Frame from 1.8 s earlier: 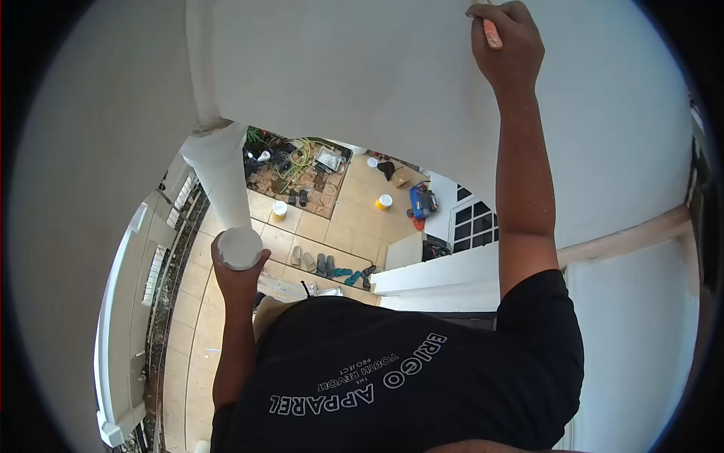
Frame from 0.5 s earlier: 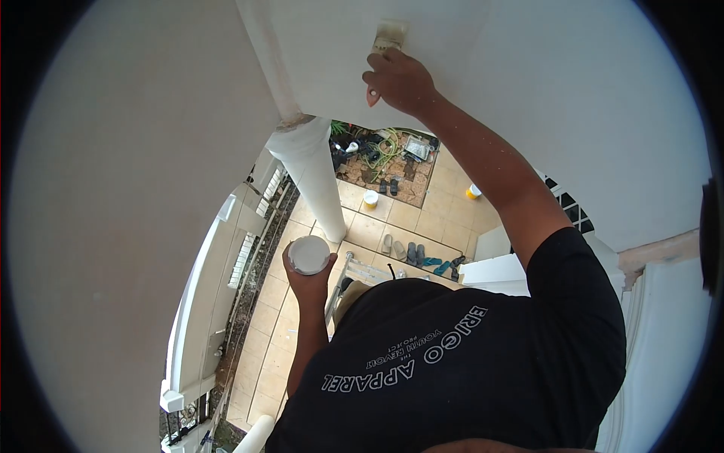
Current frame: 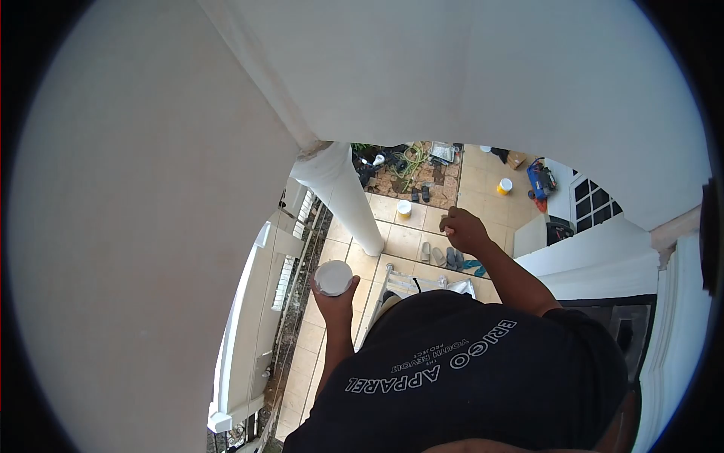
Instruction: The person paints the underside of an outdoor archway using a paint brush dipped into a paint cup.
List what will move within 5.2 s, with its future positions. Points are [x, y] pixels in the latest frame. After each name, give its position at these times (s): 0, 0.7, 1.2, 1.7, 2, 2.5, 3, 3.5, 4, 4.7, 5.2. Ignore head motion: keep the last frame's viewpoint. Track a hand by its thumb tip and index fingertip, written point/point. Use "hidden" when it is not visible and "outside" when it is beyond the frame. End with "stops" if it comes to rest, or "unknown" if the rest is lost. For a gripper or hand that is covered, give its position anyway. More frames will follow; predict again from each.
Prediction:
small cup of white paint: [333, 277] [367, 238] [382, 227] [372, 252] [375, 248] [389, 255] [410, 243] [416, 259] [433, 257] [419, 239] [389, 233]
paint brush with orange-tipped handle: [447, 226] [512, 267] [532, 296] [528, 289] [520, 273] [524, 307] [537, 255] [471, 261] [474, 243] [491, 213] [526, 23]
left hand: [359, 277]/[325, 268] [393, 248]/[361, 221] [405, 245]/[378, 210] [397, 263]/[370, 235] [397, 261]/[371, 230] [410, 269]/[387, 239] [435, 262]/[408, 224] [444, 276]/[410, 237] [460, 274]/[427, 234] [447, 256]/[412, 220] [418, 244]/[383, 216]
right hand: [446, 229]/[445, 231] [514, 265]/[510, 266] [532, 294]/[529, 293] [527, 288]/[526, 286] [518, 273]/[519, 269] [522, 308]/[524, 305] [533, 261]/[542, 250] [469, 259]/[483, 247] [468, 239]/[482, 223] [506, 194]/[512, 187] [523, 25]/[528, 18]

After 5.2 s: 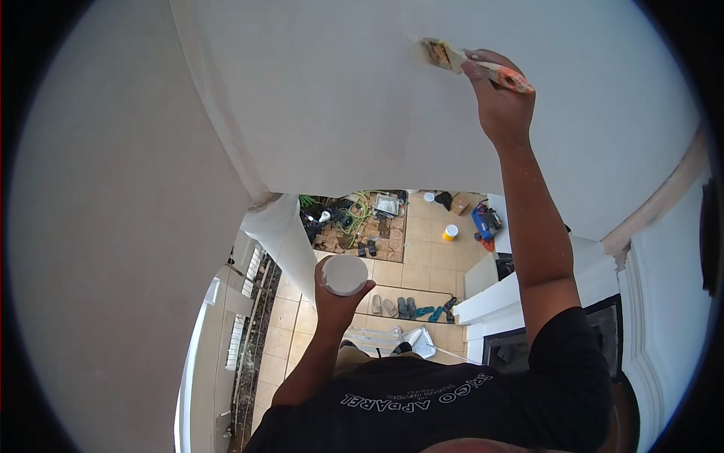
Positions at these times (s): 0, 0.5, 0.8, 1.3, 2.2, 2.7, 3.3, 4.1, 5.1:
small cup of white paint: [344, 275] [336, 276] [338, 282] [348, 279] [337, 279] [380, 282] [387, 278] [340, 279] [338, 286]
paint brush with orange-tipped handle: [468, 65] [402, 31] [406, 66] [420, 66] [427, 197] [426, 259] [454, 255] [410, 179] [419, 193]
left hand: [373, 283]/[337, 259] [362, 285]/[329, 262] [363, 293]/[331, 269] [370, 291]/[342, 264] [363, 289]/[333, 264] [406, 296]/[372, 262] [414, 291]/[378, 260] [366, 289]/[333, 262] [364, 295]/[331, 271]
right hand: [466, 66]/[470, 60] [406, 33]/[405, 31] [410, 84]/[413, 83] [430, 86]/[421, 82] [424, 200]/[428, 191] [427, 248]/[437, 240] [469, 238]/[469, 235] [414, 188]/[409, 185] [422, 204]/[420, 197]

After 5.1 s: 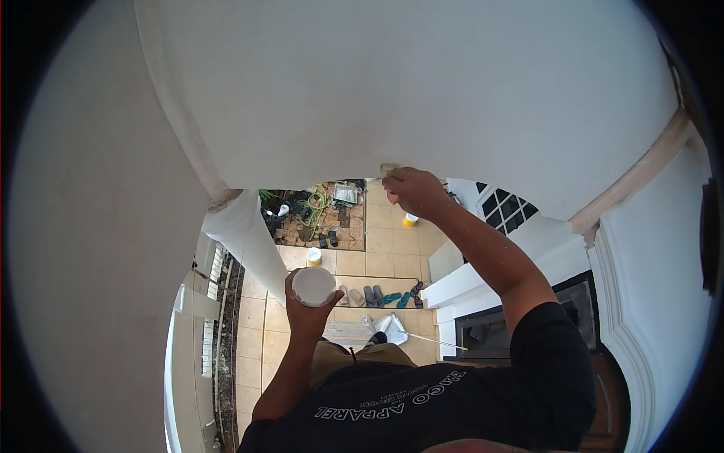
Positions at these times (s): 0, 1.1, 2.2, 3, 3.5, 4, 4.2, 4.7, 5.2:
small cup of white paint: [313, 287] [355, 271] [304, 287] [300, 296] [315, 280] [313, 278] [308, 279] [291, 288] [285, 293]
paint brush with orange-tipped handle: [391, 181] [414, 245] [393, 69] [373, 211] [349, 241] [364, 231] [375, 202] [341, 194] [348, 190]
left hand: [342, 293]/[304, 270] [379, 282]/[343, 255] [329, 293]/[293, 271] [323, 299]/[288, 282] [340, 286]/[302, 264] [339, 285]/[299, 262] [334, 284]/[296, 263] [316, 291]/[279, 275] [309, 294]/[272, 279]
right hand: [394, 193]/[392, 186] [416, 235]/[424, 229] [382, 78]/[378, 73] [376, 220]/[371, 215] [348, 232]/[357, 223] [368, 213]/[373, 207] [389, 189]/[387, 186] [344, 207]/[341, 203] [355, 205]/[348, 201]

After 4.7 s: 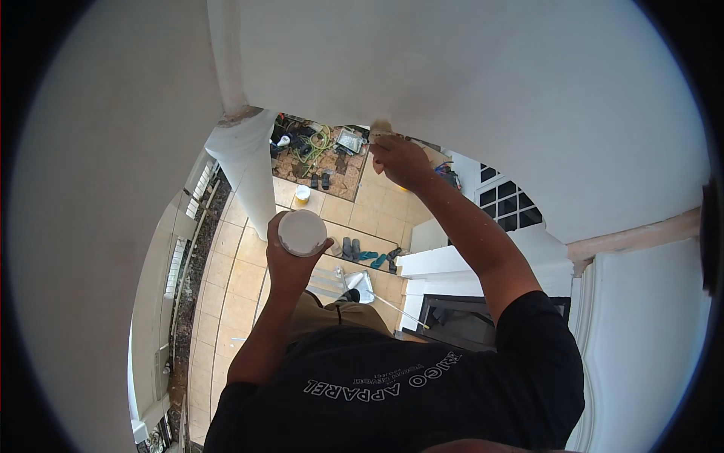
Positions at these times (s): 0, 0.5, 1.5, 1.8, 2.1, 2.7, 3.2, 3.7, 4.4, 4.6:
small cup of white paint: [302, 232] [294, 236] [287, 242] [281, 237] [288, 244] [359, 234] [389, 229] [389, 225] [381, 219] [371, 207]
paint brush with orange-tipped handle: [379, 143] [388, 141] [395, 86] [461, 59] [430, 96] [451, 240] [485, 241] [464, 212] [446, 204] [429, 199]
left hand: [331, 241]/[292, 213] [322, 243]/[283, 216] [315, 251]/[277, 223] [308, 249]/[272, 220] [315, 254]/[280, 226] [383, 253]/[357, 213] [410, 250]/[388, 212] [416, 243]/[384, 201] [410, 238]/[376, 196] [404, 228]/[365, 183]
right hand: [378, 157]/[376, 151] [389, 158]/[384, 152] [392, 106]/[389, 98] [461, 67]/[459, 59] [424, 115]/[420, 106] [450, 242]/[455, 240] [491, 243]/[496, 241] [472, 202]/[478, 196] [466, 191]/[462, 187] [446, 188]/[439, 188]

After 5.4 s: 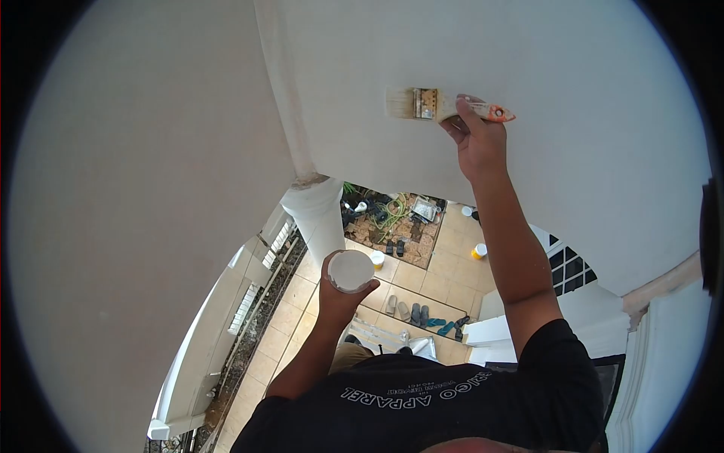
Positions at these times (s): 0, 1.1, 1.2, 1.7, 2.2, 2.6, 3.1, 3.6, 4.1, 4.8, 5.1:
small cup of white paint: [351, 271] [319, 286] [319, 287] [323, 287] [305, 287] [280, 304] [327, 299] [379, 297] [372, 293] [355, 280] [338, 282]
paint brush with orange-tipped handle: [446, 105] [397, 75] [396, 168] [399, 120] [401, 77] [407, 200] [451, 255] [420, 281] [431, 262] [480, 142] [380, 51]
left hand: [378, 282]/[347, 254] [347, 291]/[313, 271] [346, 293]/[312, 273] [353, 291]/[319, 271] [334, 289]/[295, 272] [309, 303]/[271, 290] [357, 305]/[322, 285] [403, 309]/[370, 279] [397, 304]/[362, 277] [381, 289]/[348, 267] [364, 288]/[331, 269]
right hand: [464, 98]/[456, 98] [397, 88]/[394, 83] [394, 183]/[394, 178] [396, 137]/[392, 131] [403, 78]/[395, 72] [406, 201]/[407, 200] [469, 251]/[465, 249] [415, 279]/[422, 269] [436, 247]/[438, 241] [501, 138]/[491, 137] [373, 54]/[386, 51]

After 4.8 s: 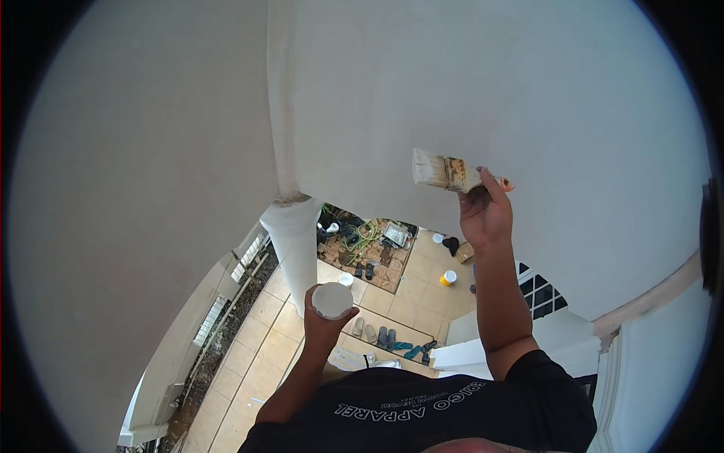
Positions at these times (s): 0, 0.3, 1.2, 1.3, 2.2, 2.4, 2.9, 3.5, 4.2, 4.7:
small cup of white paint: [333, 300] [315, 301] [296, 303] [297, 305] [295, 310] [311, 303] [361, 288] [355, 289] [311, 295] [295, 296]
paint brush with orange-tipped handle: [465, 176] [382, 79] [367, 5] [355, 97] [369, 242] [397, 216] [394, 264] [423, 257] [384, 236] [384, 205]
left hand: [358, 311]/[327, 288] [341, 309]/[309, 288] [321, 308]/[290, 291] [322, 311]/[291, 295] [320, 315]/[285, 298] [338, 309]/[303, 290] [385, 301]/[349, 270] [380, 303]/[345, 274] [336, 301]/[302, 280] [319, 300]/[285, 283]
right hand: [485, 173]/[475, 172] [375, 82]/[387, 80] [373, 7]/[377, 4] [354, 115]/[353, 110] [370, 247]/[368, 245] [392, 215]/[398, 210] [388, 263]/[394, 253] [431, 242]/[431, 237] [383, 247]/[381, 243] [384, 219]/[381, 217]

